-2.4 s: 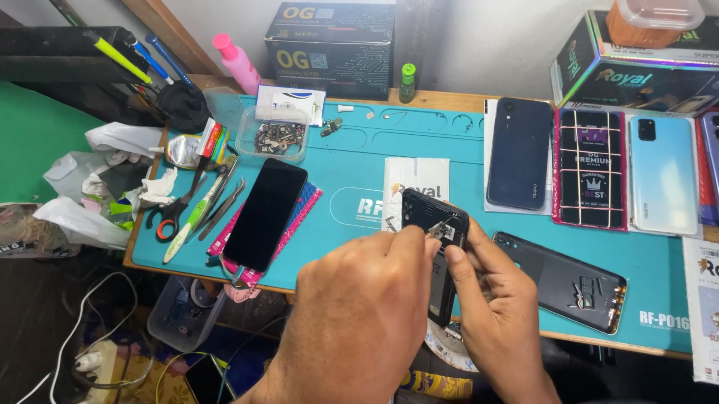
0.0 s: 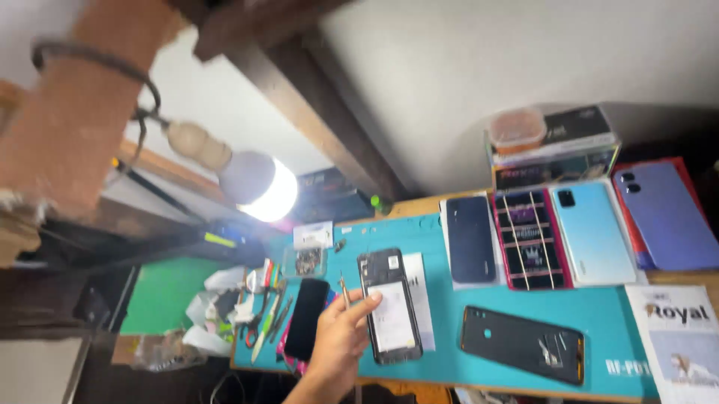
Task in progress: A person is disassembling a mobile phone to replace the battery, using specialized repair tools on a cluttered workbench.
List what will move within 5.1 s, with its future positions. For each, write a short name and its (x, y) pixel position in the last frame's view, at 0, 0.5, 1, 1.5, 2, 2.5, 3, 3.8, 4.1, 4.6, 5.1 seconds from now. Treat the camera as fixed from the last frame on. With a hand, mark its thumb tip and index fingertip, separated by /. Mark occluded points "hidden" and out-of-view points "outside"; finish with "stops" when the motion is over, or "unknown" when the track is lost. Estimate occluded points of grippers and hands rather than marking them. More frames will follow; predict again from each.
opened black phone with exposed battery and QR sticker: (390, 305) (393, 311) (389, 336) (407, 314) (390, 304) (396, 300) (397, 303) (396, 302) (411, 298) (407, 304) (407, 304)
gold precision screwdriver: (346, 297) (354, 300) (354, 321) (355, 313) (366, 313) (364, 313) (361, 325) (356, 330) (354, 326) (352, 316) (348, 314)
left hand: (380, 294)/(371, 293) (385, 306)/(377, 304) (384, 326)/(378, 323) (356, 315)/(368, 298) (363, 317)/(374, 306) (363, 318)/(370, 306) (357, 330)/(367, 320) (357, 329)/(363, 318) (355, 326)/(362, 316) (349, 321)/(356, 310) (348, 315)/(354, 305)

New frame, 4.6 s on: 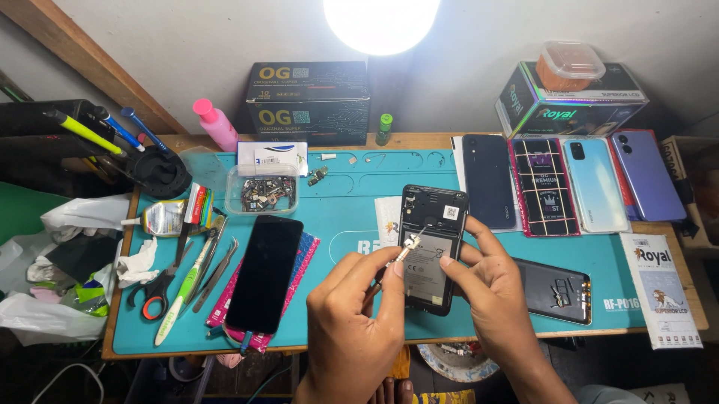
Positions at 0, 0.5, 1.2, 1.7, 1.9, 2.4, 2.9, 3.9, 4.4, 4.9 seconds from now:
opened black phone with exposed battery and QR sticker: (430, 248) (432, 248) (434, 247) (436, 250) (434, 249) (433, 249) (432, 249) (432, 251) (412, 265) (413, 262)
gold precision screwdriver: (398, 260) (375, 260) (380, 262) (388, 252) (391, 247) (388, 245) (380, 260) (391, 250) (394, 279) (394, 288)
left hand: (395, 267)/(404, 251) (375, 261)/(382, 247) (398, 264)/(381, 240) (390, 261)/(380, 274) (395, 260)/(373, 240) (394, 258)/(378, 246) (396, 259)/(373, 239) (385, 257)/(387, 260) (402, 281)/(406, 280) (405, 283)/(406, 275)
right hand: (444, 257)/(452, 212) (445, 260)/(452, 214) (447, 263)/(447, 219) (450, 265)/(449, 221) (448, 266)/(447, 222) (446, 266)/(445, 224) (445, 266)/(444, 222) (445, 269)/(445, 224) (423, 271)/(419, 263) (417, 274)/(419, 272)

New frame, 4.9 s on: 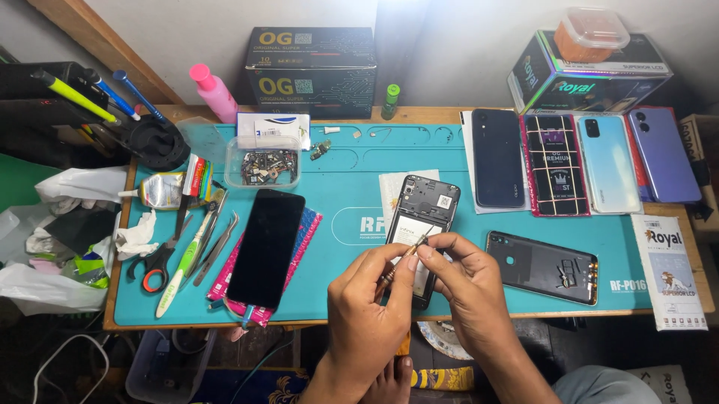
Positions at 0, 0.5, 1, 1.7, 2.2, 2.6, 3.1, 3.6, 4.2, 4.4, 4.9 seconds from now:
opened black phone with exposed battery and QR sticker: (418, 239) (429, 233) (432, 232) (431, 234) (429, 235) (428, 237) (431, 238) (434, 240) (440, 244) (438, 243) (448, 242)
gold precision screwdriver: (399, 264) (392, 270) (389, 273) (390, 275) (389, 275) (388, 276) (386, 272) (390, 266) (391, 233) (391, 232) (397, 234)
left hand: (411, 259)/(411, 250) (400, 267)/(402, 263) (400, 270)/(403, 263) (400, 272)/(404, 266) (400, 271)/(403, 265) (401, 270)/(403, 263) (398, 266)/(401, 264) (392, 268)/(399, 264) (392, 238)/(397, 224) (391, 238)/(394, 223) (400, 236)/(397, 221)
right hand: (422, 251)/(423, 249) (433, 242)/(424, 242) (431, 244)/(423, 241) (434, 244)/(422, 244) (432, 249)/(422, 241) (430, 248)/(421, 245) (427, 254)/(423, 250) (436, 254)/(478, 185) (443, 258)/(456, 209) (443, 259)/(457, 210) (456, 259)/(461, 210)

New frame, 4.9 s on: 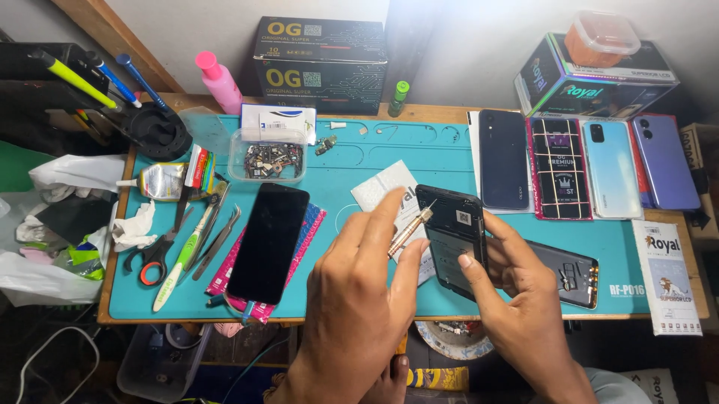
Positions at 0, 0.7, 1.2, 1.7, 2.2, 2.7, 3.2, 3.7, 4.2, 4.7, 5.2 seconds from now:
opened black phone with exposed battery and QR sticker: (454, 242) (455, 245) (452, 243) (457, 249) (432, 268) (420, 234) (412, 235) stops
gold precision screwdriver: (407, 233) (416, 222) (404, 232) (398, 230) (381, 227) (366, 227) (340, 233) stops
black-screen phone with exposed circuit board: (267, 244) (267, 244) (267, 244) (267, 244) (267, 244) (267, 244) (267, 244) (267, 244) (264, 241) (270, 238) (285, 252)
white Royal paper packet: (393, 202) (399, 208) (399, 208) (399, 208) (399, 208) (381, 219) (342, 229) stops
left hand: (410, 236)/(408, 220) (413, 230)/(408, 243) (419, 234)/(401, 214) (403, 236)/(400, 234) (387, 230)/(381, 229) (370, 236)/(362, 220) (356, 264)/(347, 251) (236, 328)/(230, 319) (237, 320)/(233, 318) (289, 275)/(239, 244) (287, 288)/(242, 289)
right hand: (462, 260)/(469, 211) (465, 262)/(471, 211) (464, 262)/(467, 211) (467, 255)/(474, 207) (443, 264)/(448, 226) (429, 230)/(436, 196) (413, 250)/(442, 196) (281, 272)/(284, 227) (278, 237)/(295, 196) (306, 232)/(311, 200) (288, 272)/(295, 244)

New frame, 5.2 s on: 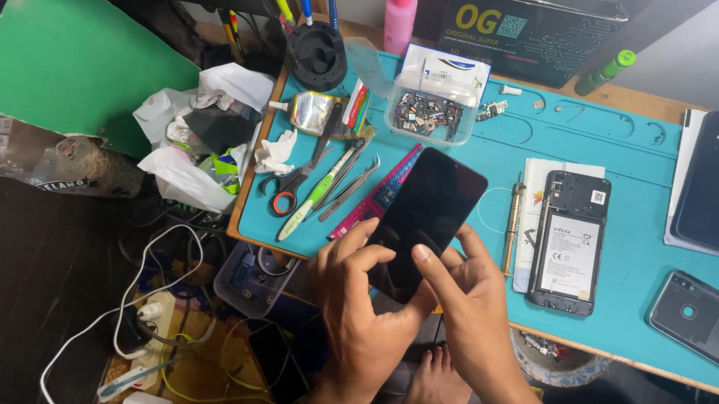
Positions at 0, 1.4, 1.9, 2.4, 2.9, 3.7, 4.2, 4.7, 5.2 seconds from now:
black-screen phone with exposed circuit board: (425, 224) (480, 280) (464, 263) (478, 259) (478, 262) (452, 223) (453, 218) stops
charging cable with blue plugs: hidden (348, 327) (363, 330) (358, 307) (362, 299) (349, 289) (354, 287) (391, 285) (392, 284)
left hand: (431, 268)/(388, 255) (370, 338)/(385, 334) (397, 343)/(402, 336) (391, 316)/(398, 317) (398, 307)/(404, 302) (376, 293)/(385, 276) (380, 293)/(387, 278) (390, 292)/(390, 284) (390, 290)/(390, 282)
right hand: (425, 247)/(429, 218) (519, 238)/(416, 228) (496, 227)/(393, 212) (517, 227)/(408, 212) (522, 234)/(412, 216) (465, 235)/(463, 196) (461, 235)/(474, 198) (461, 236)/(504, 205) (452, 237)/(470, 197)

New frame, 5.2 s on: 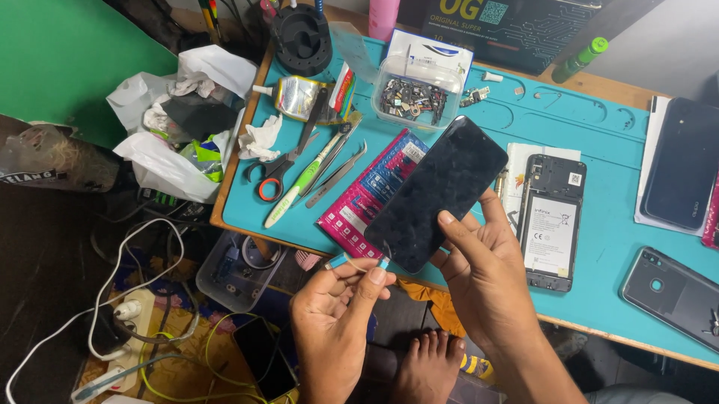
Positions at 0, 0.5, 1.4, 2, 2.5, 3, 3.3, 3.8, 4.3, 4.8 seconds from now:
black-screen phone with exposed circuit board: (437, 194) (435, 194) (491, 146) (431, 176) (411, 194) (413, 193) (412, 193) (406, 190) (401, 191) (400, 192)
charging cable with blue plugs: (382, 265) (379, 267) (408, 225) (371, 237) (356, 255) (359, 249) stops
left hand: (381, 270)/(380, 263) (378, 269)/(378, 265) (367, 288)/(369, 283) (327, 265)/(327, 252) (335, 278)/(332, 276) (334, 275)/(331, 271) (337, 273)/(332, 269) (358, 262)/(342, 254) (353, 255)/(349, 252) (352, 253)/(350, 251)
right hand: (441, 215)/(457, 177) (440, 217)/(456, 182) (486, 178)/(511, 134) (441, 199)/(453, 164) (426, 214)/(448, 183) (426, 212)/(448, 181) (423, 210)/(468, 169) (430, 199)/(465, 151) (399, 207)/(446, 151) (396, 208)/(445, 150)

